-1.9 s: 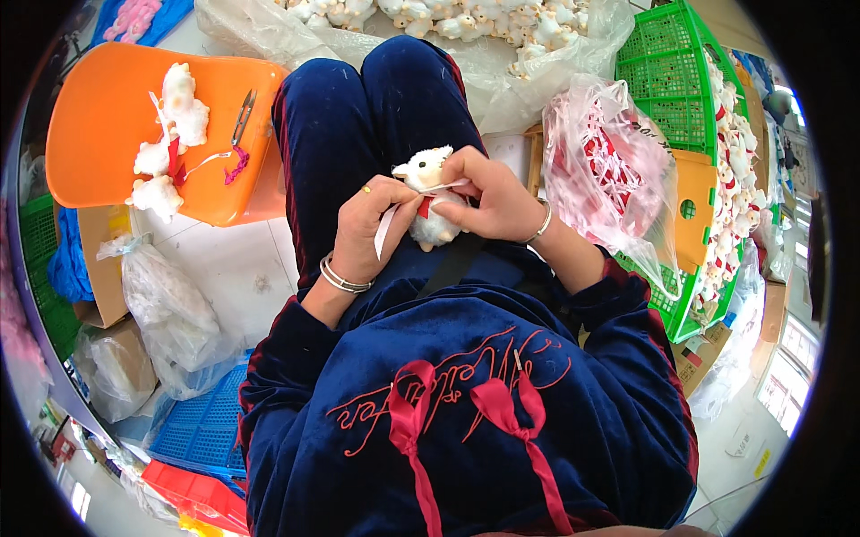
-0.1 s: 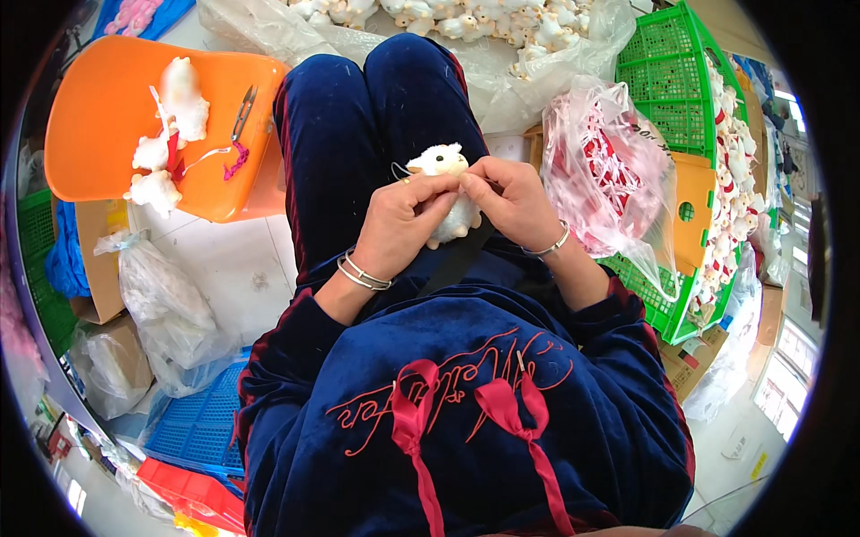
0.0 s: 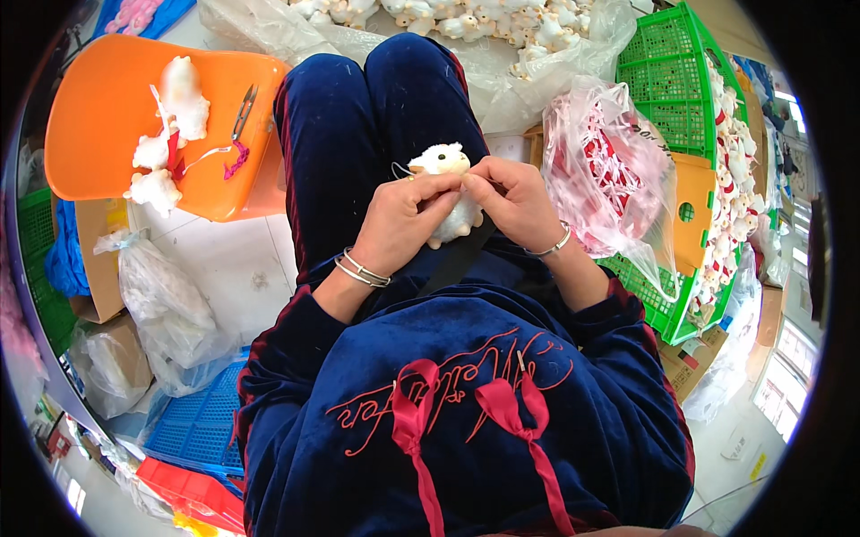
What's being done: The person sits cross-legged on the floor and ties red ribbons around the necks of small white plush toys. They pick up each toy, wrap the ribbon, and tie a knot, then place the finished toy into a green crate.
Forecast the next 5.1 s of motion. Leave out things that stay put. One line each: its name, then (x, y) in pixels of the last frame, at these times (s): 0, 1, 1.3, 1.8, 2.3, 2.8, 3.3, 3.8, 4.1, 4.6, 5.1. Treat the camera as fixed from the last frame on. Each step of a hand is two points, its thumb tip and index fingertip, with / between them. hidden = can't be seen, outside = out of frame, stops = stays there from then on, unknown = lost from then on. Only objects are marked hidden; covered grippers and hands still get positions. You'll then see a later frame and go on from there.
right hand: (467, 181)/(469, 188) (465, 176)/(468, 185) (460, 177)/(465, 188) (480, 175)/(480, 198) (476, 182)/(475, 193) (469, 189)/(455, 192) (468, 183)/(467, 181) (467, 176)/(468, 179) (466, 179)/(472, 181) (470, 196)/(471, 189) (473, 200)/(477, 194)

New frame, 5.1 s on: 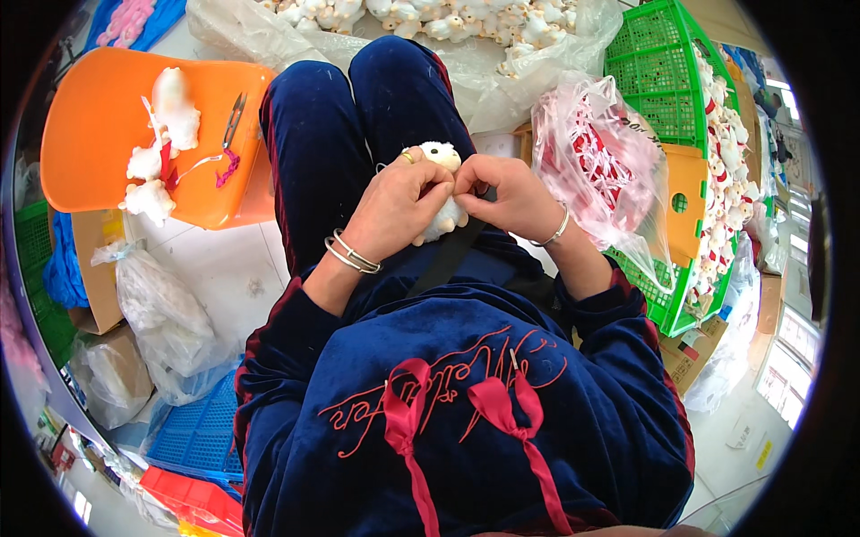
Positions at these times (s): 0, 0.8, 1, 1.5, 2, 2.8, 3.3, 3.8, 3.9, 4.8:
left hand: (448, 187)/(444, 186) (453, 197)/(445, 191) (450, 194)/(441, 190) (444, 198)/(444, 194) (438, 200)/(434, 194) (437, 196)/(435, 190) (437, 193)/(436, 190) (432, 200)/(429, 196) (438, 210)/(433, 206) (433, 198)/(429, 194)
right hand: (460, 199)/(465, 192) (460, 195)/(461, 183) (457, 199)/(456, 185) (458, 200)/(457, 189) (451, 200)/(457, 192) (450, 197)/(452, 187) stops

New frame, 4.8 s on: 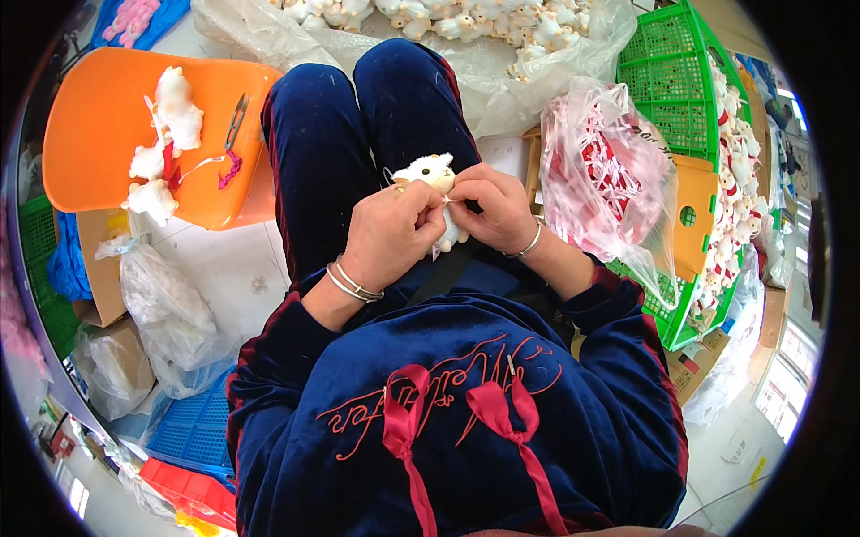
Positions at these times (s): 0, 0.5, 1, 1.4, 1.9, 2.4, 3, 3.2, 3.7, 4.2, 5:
left hand: (435, 208)/(432, 204) (430, 206)/(428, 193) (430, 212)/(434, 199) (429, 214)/(426, 205) (433, 212)/(427, 202) (426, 209)/(421, 199) (428, 215)/(425, 203) (427, 220)/(426, 207) (424, 217)/(419, 211) (417, 219)/(409, 215) (426, 207)/(420, 208)
right hand: (450, 203)/(455, 195) (446, 207)/(452, 196) (445, 210)/(450, 198) (444, 212)/(446, 198) (445, 211)/(445, 200) (444, 211)/(448, 199) (445, 216)/(446, 207) (447, 217)/(447, 208) (447, 217)/(452, 205) (458, 212)/(465, 205) (458, 231)/(458, 219)

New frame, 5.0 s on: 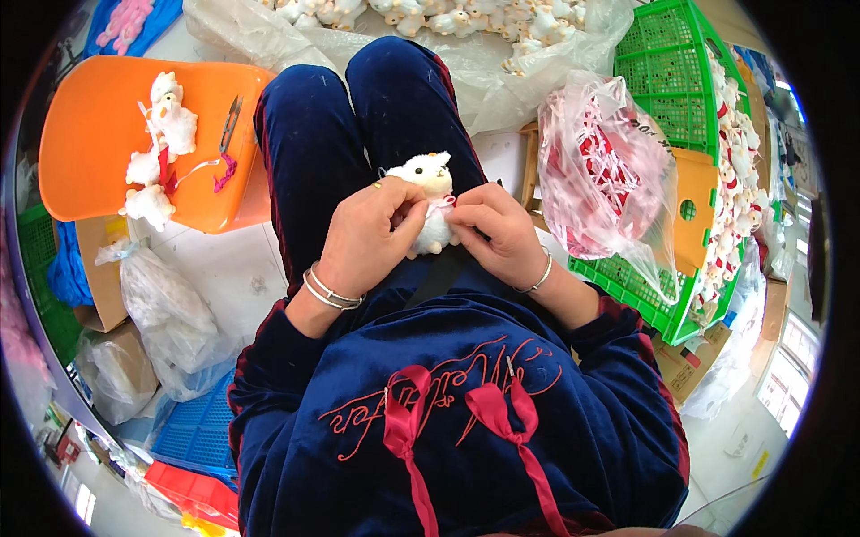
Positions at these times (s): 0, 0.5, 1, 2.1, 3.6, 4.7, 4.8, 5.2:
red cape with pale ribbon ties: (438, 203) (436, 202) (436, 202) (427, 206) (421, 209) (425, 219) (422, 218) (427, 211)
left hand: (421, 206)/(415, 207) (424, 200)/(411, 215) (418, 202)/(413, 202) (429, 216)/(410, 213) (429, 209)/(408, 179) (425, 226)/(392, 189) (422, 229)/(396, 202) (417, 213)/(409, 216)
right hand: (454, 229)/(454, 218) (446, 211)/(449, 199) (451, 198)/(450, 207) (446, 197)/(447, 207) (440, 205)/(442, 211) (455, 215)/(454, 206) (452, 213)/(451, 207) (445, 203)/(445, 207)

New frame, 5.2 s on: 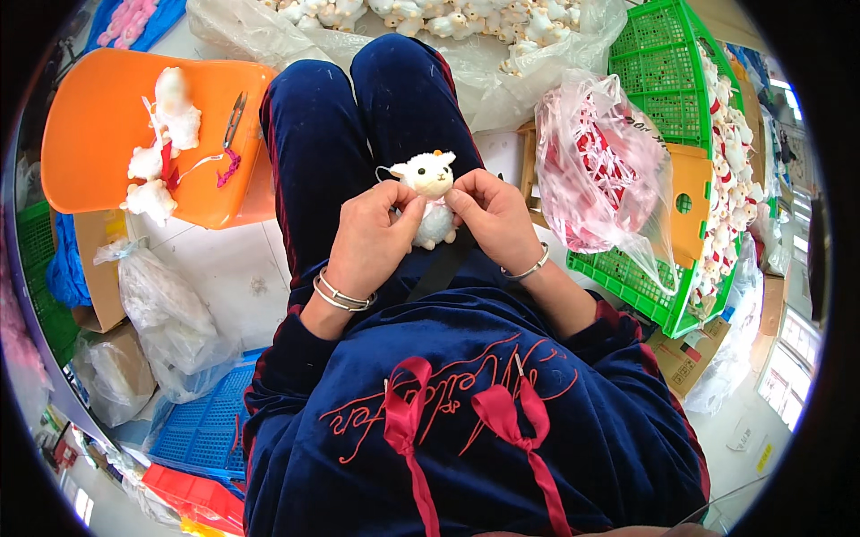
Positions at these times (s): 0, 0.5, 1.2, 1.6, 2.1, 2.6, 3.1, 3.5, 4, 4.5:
white plush lamb: (430, 199) (429, 199) (427, 199) (422, 195) (591, 149) hidden hidden hidden hidden hidden
left hand: (421, 204)/(412, 208) (413, 205)/(411, 212) (430, 206)/(417, 185) (432, 240)/(415, 183) (421, 225)/(427, 182) (437, 326)/(464, 288) (414, 347)/(442, 298) (428, 350)/(454, 311) (427, 343)/(448, 310) (446, 351)/(472, 312)
right hand: (448, 194)/(448, 200) (455, 190)/(452, 202) (449, 196)/(449, 205) (439, 223)/(441, 188) (618, 164)/(606, 142) (539, 187)/(527, 187) (535, 207)/(528, 205) (585, 156)/(589, 152) (574, 166)/(572, 172) (616, 165)/(612, 167)

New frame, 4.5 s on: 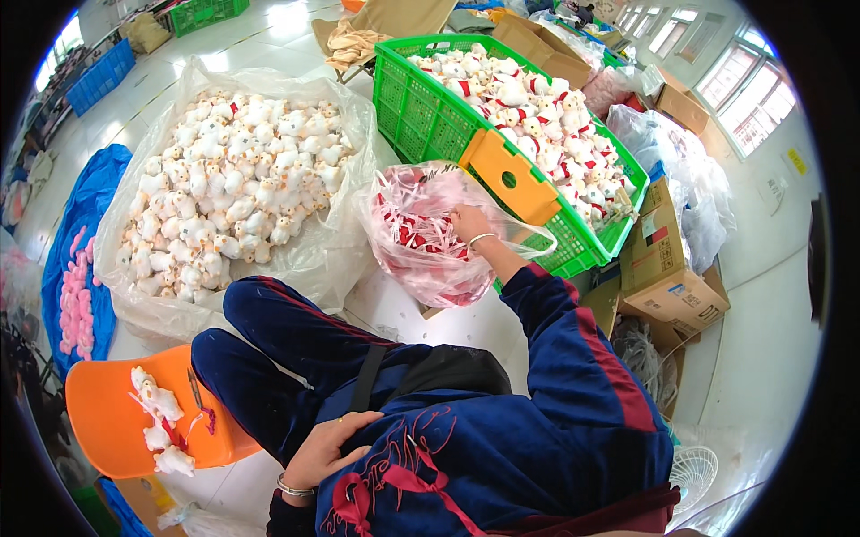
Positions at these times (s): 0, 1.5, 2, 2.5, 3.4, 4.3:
red cape with pale ribbon ties: hidden (450, 215) (370, 268) (294, 358) (254, 371) (277, 325)
left hand: (375, 447)/(378, 413) (375, 439)/(377, 423) (327, 385)/(309, 350) (295, 361)/(307, 364) (264, 367)/(269, 366) (177, 444)/(182, 471)
right hand: (449, 215)/(451, 218) (459, 142)/(459, 162) (343, 209)/(349, 255) (283, 239)/(295, 268) (251, 357)/(249, 352) (280, 312)/(288, 315)

